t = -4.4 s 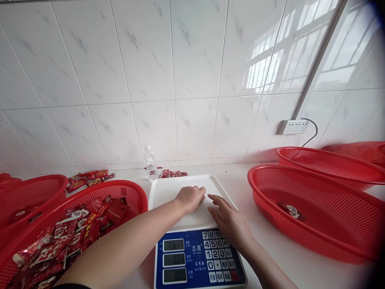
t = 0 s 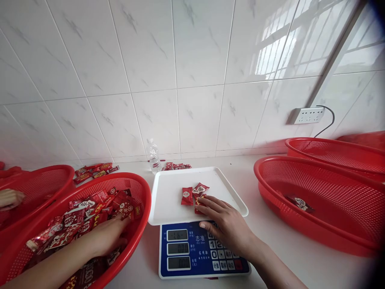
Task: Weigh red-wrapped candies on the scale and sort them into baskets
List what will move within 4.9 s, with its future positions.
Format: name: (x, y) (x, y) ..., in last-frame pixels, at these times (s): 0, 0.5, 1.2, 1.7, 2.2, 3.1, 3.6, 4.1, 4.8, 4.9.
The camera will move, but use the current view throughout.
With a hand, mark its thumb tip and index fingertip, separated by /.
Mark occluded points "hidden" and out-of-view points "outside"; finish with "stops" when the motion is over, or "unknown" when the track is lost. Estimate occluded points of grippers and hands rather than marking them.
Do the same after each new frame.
red candy with round white label: hidden hidden hidden (148, 197) (171, 195) (195, 224) (154, 195) (154, 187) (139, 199) (141, 197)
small red and yellow candy: hidden hidden hidden (155, 177) (189, 181) stops
orange-red candy: hidden hidden hidden (156, 186) (178, 191) (177, 195) stops
left hand: (124, 239)/(129, 232) (125, 217)/(129, 214) (134, 212)/(137, 212) (154, 180)/(155, 174) (171, 184)/(175, 180) (202, 222)/(186, 191) (150, 180)/(140, 168) (149, 171)/(139, 159) (133, 184)/(115, 166) (136, 181)/(121, 164)
right hand: (200, 224)/(194, 208) (201, 221)/(194, 208) (202, 219)/(194, 207) (201, 220)/(194, 207) (202, 220)/(195, 206) (205, 227)/(196, 223) (204, 199)/(197, 194) (183, 205)/(180, 201) (171, 220)/(165, 205) (180, 220)/(178, 213)

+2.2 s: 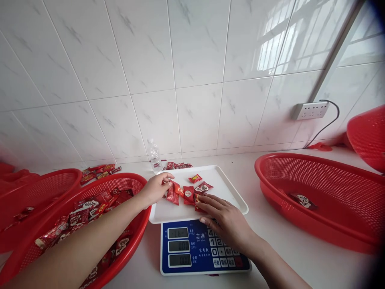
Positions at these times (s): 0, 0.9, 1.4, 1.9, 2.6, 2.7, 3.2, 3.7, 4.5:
red candy with round white label: (171, 194) (193, 222) (153, 194) (152, 186) (136, 197) (138, 195) (164, 187) (190, 182) (160, 176)
left hand: (171, 183)/(175, 179) (200, 220)/(185, 190) (149, 179)/(139, 167) (147, 170)/(138, 159) (131, 183)/(113, 166) (134, 181)/(119, 165) (163, 176)/(150, 160) (191, 176)/(187, 165) (157, 168)/(156, 161)
right hand: (201, 218)/(195, 205) (203, 224)/(194, 220) (204, 197)/(197, 193) (183, 204)/(180, 200) (171, 218)/(166, 204) (180, 218)/(178, 212) (206, 199)/(199, 189) (193, 186)/(196, 198) (194, 197)/(193, 186)

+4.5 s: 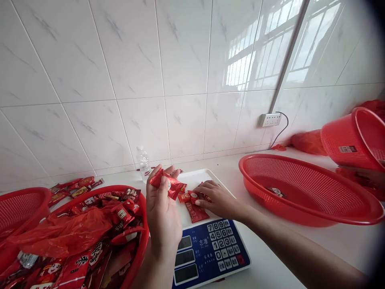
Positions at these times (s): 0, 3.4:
red candy with round white label: (168, 184) (198, 192)
left hand: (165, 176)/(161, 168) (198, 182)/(195, 178)

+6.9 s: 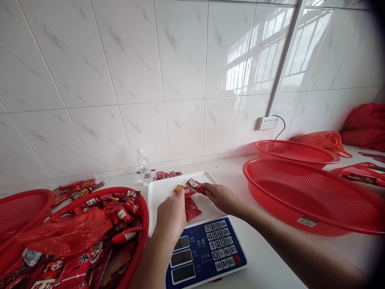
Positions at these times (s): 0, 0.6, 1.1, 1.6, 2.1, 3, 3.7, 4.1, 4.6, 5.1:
dark red candy with white label: (194, 184) (195, 184) (195, 184) (195, 184) (195, 184) (237, 169) hidden hidden hidden hidden
red candy with round white label: hidden (179, 191) (150, 216) (147, 223) (125, 253) (153, 237) (204, 210) (195, 208) stops
flat red candy packet: (192, 210) (192, 210) (191, 204) (244, 166) hidden hidden hidden hidden hidden hidden
red plastic bag: (65, 231) (65, 231) (65, 231) (65, 231) (65, 231) (65, 231) (65, 231) (65, 231) (80, 210) (88, 216)
left hand: (179, 204)/(188, 195) (178, 183)/(173, 175) (150, 194)/(152, 184) (142, 199)/(146, 188) (126, 214)/(124, 205) (150, 211)/(152, 197) (197, 217)/(201, 202) (119, 238)/(121, 206) (85, 213)/(87, 196) (95, 193)/(91, 189)
right hand: (205, 190)/(198, 190) (196, 194)/(190, 178) (192, 209)/(185, 206) (246, 172)/(243, 167) (207, 187)/(204, 176) (230, 168)/(236, 173) (205, 218)/(196, 205) (206, 210)/(200, 199) (210, 213)/(204, 206) (211, 214)/(204, 207)

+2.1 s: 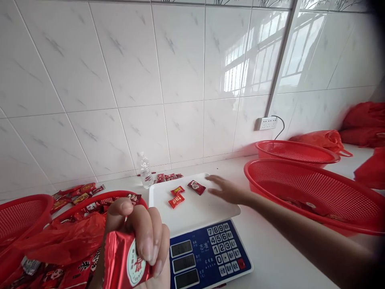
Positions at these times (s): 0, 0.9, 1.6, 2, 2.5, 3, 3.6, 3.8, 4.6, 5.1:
dark red candy with white label: (196, 187) (239, 171) hidden hidden hidden hidden hidden hidden hidden hidden
red candy with round white label: (128, 261) (155, 243) (206, 213) (197, 211) stops
red plastic bag: (62, 238) (62, 238) (62, 238) (62, 238) (80, 216) (88, 222) (25, 208) hidden hidden hidden
bunch of red candies: hidden hidden hidden hidden hidden hidden hidden hidden (112, 220) (108, 209)
left hand: (129, 221)/(127, 211) (153, 217)/(155, 202) (200, 221)/(203, 205) (121, 244)/(122, 210) (86, 219)/(87, 201) (95, 198)/(91, 194) (16, 188)/outside (59, 194)/(49, 189) (120, 223)/(121, 210) (118, 214)/(117, 203)
right hand: (208, 189)/(206, 178) (232, 170)/(237, 175) (207, 221)/(199, 208) (208, 213)/(202, 202) (213, 216)/(206, 209) (213, 217)/(206, 210) stops

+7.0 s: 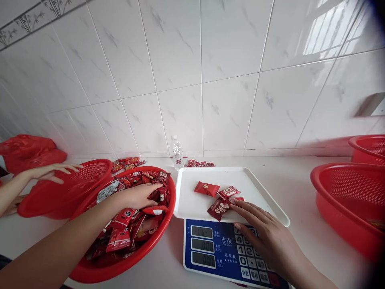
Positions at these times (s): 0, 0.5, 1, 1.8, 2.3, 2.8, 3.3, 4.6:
bunch of red candies: (217, 191) (217, 191) (217, 191) (233, 193) (231, 181) (162, 151) hidden hidden
red candy with pink edge: hidden (152, 189) (188, 194) hidden hidden hidden hidden hidden
left hand: (157, 203)/(164, 189) (153, 194)/(151, 194) (184, 189)/(183, 184) (246, 215)/(245, 199) (234, 187)/(232, 186) (167, 153)/(167, 150) (107, 165)/(104, 167) (140, 176)/(143, 170)
right hand: (237, 222)/(230, 206) (237, 221)/(230, 205) (239, 219)/(231, 205) (248, 213)/(239, 201) (250, 218)/(243, 207) (253, 217)/(245, 208) (249, 215)/(242, 208) (250, 215)/(242, 209)

